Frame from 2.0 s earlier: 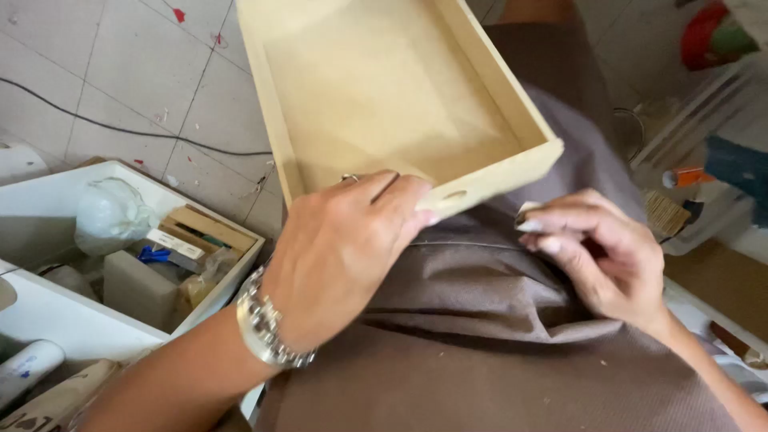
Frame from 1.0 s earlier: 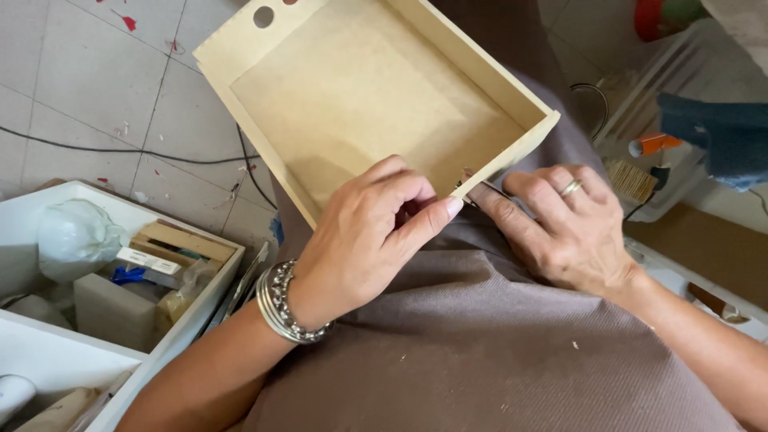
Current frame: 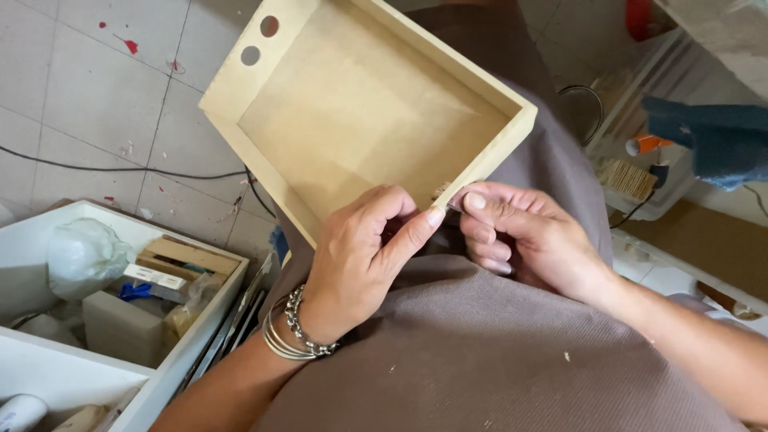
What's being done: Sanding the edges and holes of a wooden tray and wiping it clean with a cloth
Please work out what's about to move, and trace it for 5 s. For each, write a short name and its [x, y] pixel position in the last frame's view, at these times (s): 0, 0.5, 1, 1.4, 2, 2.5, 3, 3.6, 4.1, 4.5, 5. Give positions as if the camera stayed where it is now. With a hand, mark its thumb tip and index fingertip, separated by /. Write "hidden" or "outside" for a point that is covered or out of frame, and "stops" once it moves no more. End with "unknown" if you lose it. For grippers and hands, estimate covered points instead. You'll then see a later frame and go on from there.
shallow wooden tray with round holes: [366, 110] [369, 104] [369, 110] [368, 107] [364, 108] [345, 122] hidden [318, 188] [323, 181] [324, 179] [328, 172]
small folded sandpaper piece: [454, 199] [461, 196] [464, 199] [497, 204] [467, 201] [464, 197] [422, 234] [432, 217] stops
left hand: [435, 216]/[402, 233] [433, 212]/[408, 232] [435, 216]/[411, 236] [436, 213]/[413, 232] [441, 214]/[433, 214] [406, 307]/[390, 238] unknown
right hand: [471, 204]/[450, 215] [480, 227]/[451, 200] [481, 210]/[462, 206] [514, 229]/[490, 210] [478, 225]/[463, 201] [471, 207]/[449, 201] [431, 257]/[441, 292] [458, 227]/[455, 201] [456, 228]/[434, 219] [431, 231]/[432, 229] [459, 204]/[446, 209]

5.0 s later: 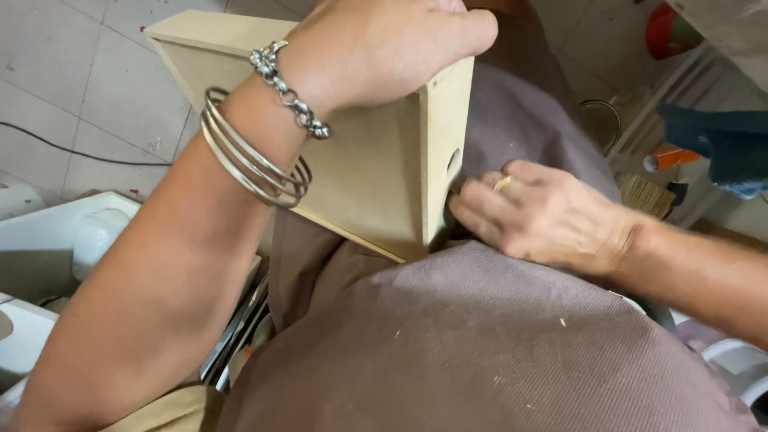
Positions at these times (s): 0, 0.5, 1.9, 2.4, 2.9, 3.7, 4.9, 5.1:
shallow wooden tray with round holes: [358, 150] [358, 149] [359, 158] [349, 153] [342, 150] [336, 151] [319, 156] [325, 159]
small folded sandpaper piece: [450, 202] [452, 196] [447, 208] [474, 184] [448, 194] [443, 189] [432, 178] [440, 161]
left hand: [471, 40]/[419, 54] [471, 42]/[417, 42] [464, 52]/[411, 41] [418, 39]/[349, 44] [409, 40]/[347, 52] [409, 44]/[344, 46] [420, 35]/[354, 30] [426, 35]/[362, 26]
right hand: [476, 192]/[464, 198] [475, 196]/[459, 192] [450, 214]/[452, 233] [488, 200]/[476, 177] [453, 211]/[452, 185] [451, 211]/[451, 200] [455, 179]/[432, 160] [444, 174]/[445, 189]

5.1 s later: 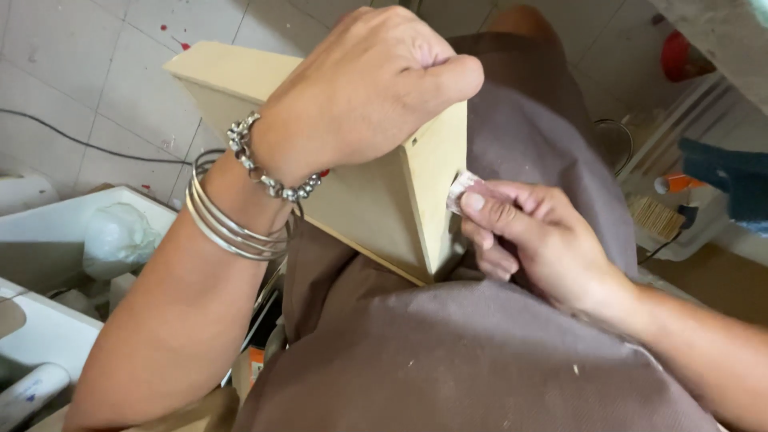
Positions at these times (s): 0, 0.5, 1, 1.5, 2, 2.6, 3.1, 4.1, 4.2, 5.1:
shallow wooden tray with round holes: [354, 186] [352, 195] [350, 190] [349, 191] [347, 189] [354, 192] [356, 196] [363, 190] [361, 194] [385, 131]
small folded sandpaper piece: [462, 190] [458, 213] [469, 202] [455, 207] [459, 196] [454, 212] [461, 205] [465, 212] [461, 222] [490, 153]
left hand: [459, 75]/[399, 66] [457, 83]/[400, 78] [454, 78]/[395, 69] [453, 78]/[393, 77] [457, 80]/[393, 77] [465, 82]/[410, 76] [469, 88]/[407, 88] [488, 91]/[416, 99] [481, 101]/[421, 91] [414, 256]/[410, 244]
right hand: [466, 203]/[466, 217] [483, 207]/[459, 197] [480, 214]/[482, 207] [471, 226]/[454, 203] [473, 203]/[478, 186] [467, 214]/[454, 219] [493, 224]/[462, 202] [474, 206]/[473, 230] [472, 228]/[459, 220] [495, 155]/[485, 150]

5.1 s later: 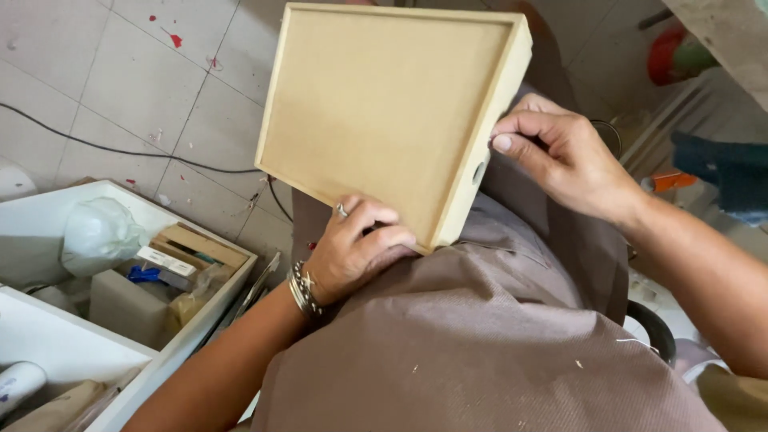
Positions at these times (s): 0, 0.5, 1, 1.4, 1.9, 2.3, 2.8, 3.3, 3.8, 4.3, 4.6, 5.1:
shallow wooden tray with round holes: [386, 118] [356, 141] [325, 108] [344, 111] [326, 151] [329, 144] [325, 145] [329, 141] [336, 136] [363, 193] [351, 203] [336, 209]
small folded sandpaper piece: [492, 142] [475, 138] [483, 164] [474, 196] [461, 219] hidden hidden hidden hidden [497, 186] [476, 195] [443, 174]
left hand: [414, 244]/[410, 232] [339, 134]/[338, 122] [510, 202]/[455, 79] [499, 124]/[454, 55] [479, 190]/[431, 115] [470, 205]/[432, 123] [479, 206]/[427, 124] [472, 192]/[424, 115] [480, 166]/[432, 99] [391, 297]/[344, 172] [402, 361]/[318, 255] [400, 370]/[317, 284]
right hand: [497, 143]/[486, 139] [484, 138]/[471, 153] [485, 163]/[485, 173] [482, 198]/[464, 199] [469, 223]/[455, 224] [467, 236]/[449, 230] [479, 224]/[451, 210] [476, 231]/[456, 216] [471, 215]/[460, 200] [516, 196]/[500, 185] [497, 210]/[486, 189] [457, 199]/[450, 172]

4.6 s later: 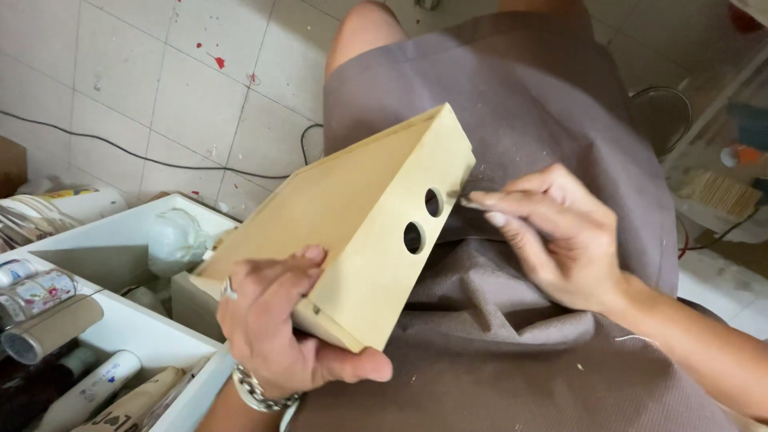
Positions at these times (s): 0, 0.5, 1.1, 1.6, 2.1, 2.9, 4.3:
small folded sandpaper piece: [472, 202] [438, 180] [426, 198] [424, 201] [418, 197] [427, 210] [452, 192]
left hand: [389, 376]/[306, 274] [396, 380]/[320, 296] [401, 378]/[314, 295] [398, 381]/[316, 296] [394, 378]/[318, 294] [409, 391]/[326, 305] [379, 379]/[320, 305]
right hand: [496, 216]/[481, 194] [455, 204]/[444, 178] [449, 223]/[435, 199] [449, 233]/[434, 202] [453, 214]/[427, 195] [439, 219]/[423, 216] [474, 191]/[452, 195]

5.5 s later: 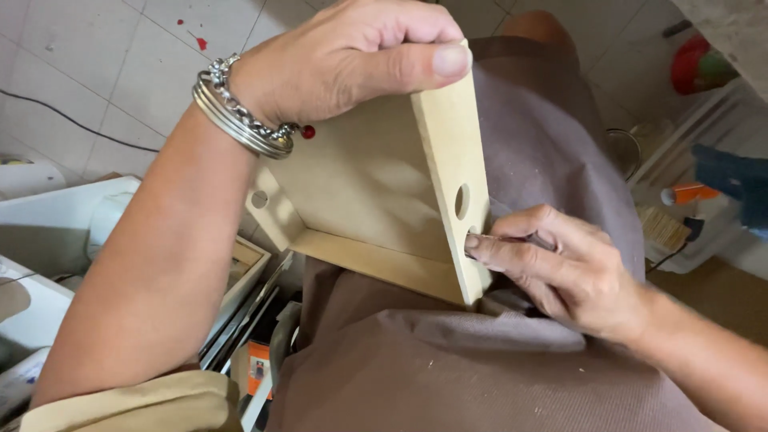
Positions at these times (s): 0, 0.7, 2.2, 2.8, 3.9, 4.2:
shallow wooden tray with round holes: [360, 180] [361, 181] [372, 183] [378, 187] [394, 195] [403, 198]
small folded sandpaper piece: [472, 244] [484, 255] [498, 255] [529, 253] [509, 266] [504, 269]
left hand: [460, 61]/[451, 95] [493, 81]/[470, 115] [526, 98]/[481, 121] [525, 91]/[478, 122] [541, 125]/[451, 126] [573, 154]/[471, 137]
right hand: [506, 257]/[476, 245] [500, 259]/[478, 268] [532, 274]/[501, 251] [541, 265]/[536, 229] [511, 255]/[536, 261] [500, 273]/[526, 300]

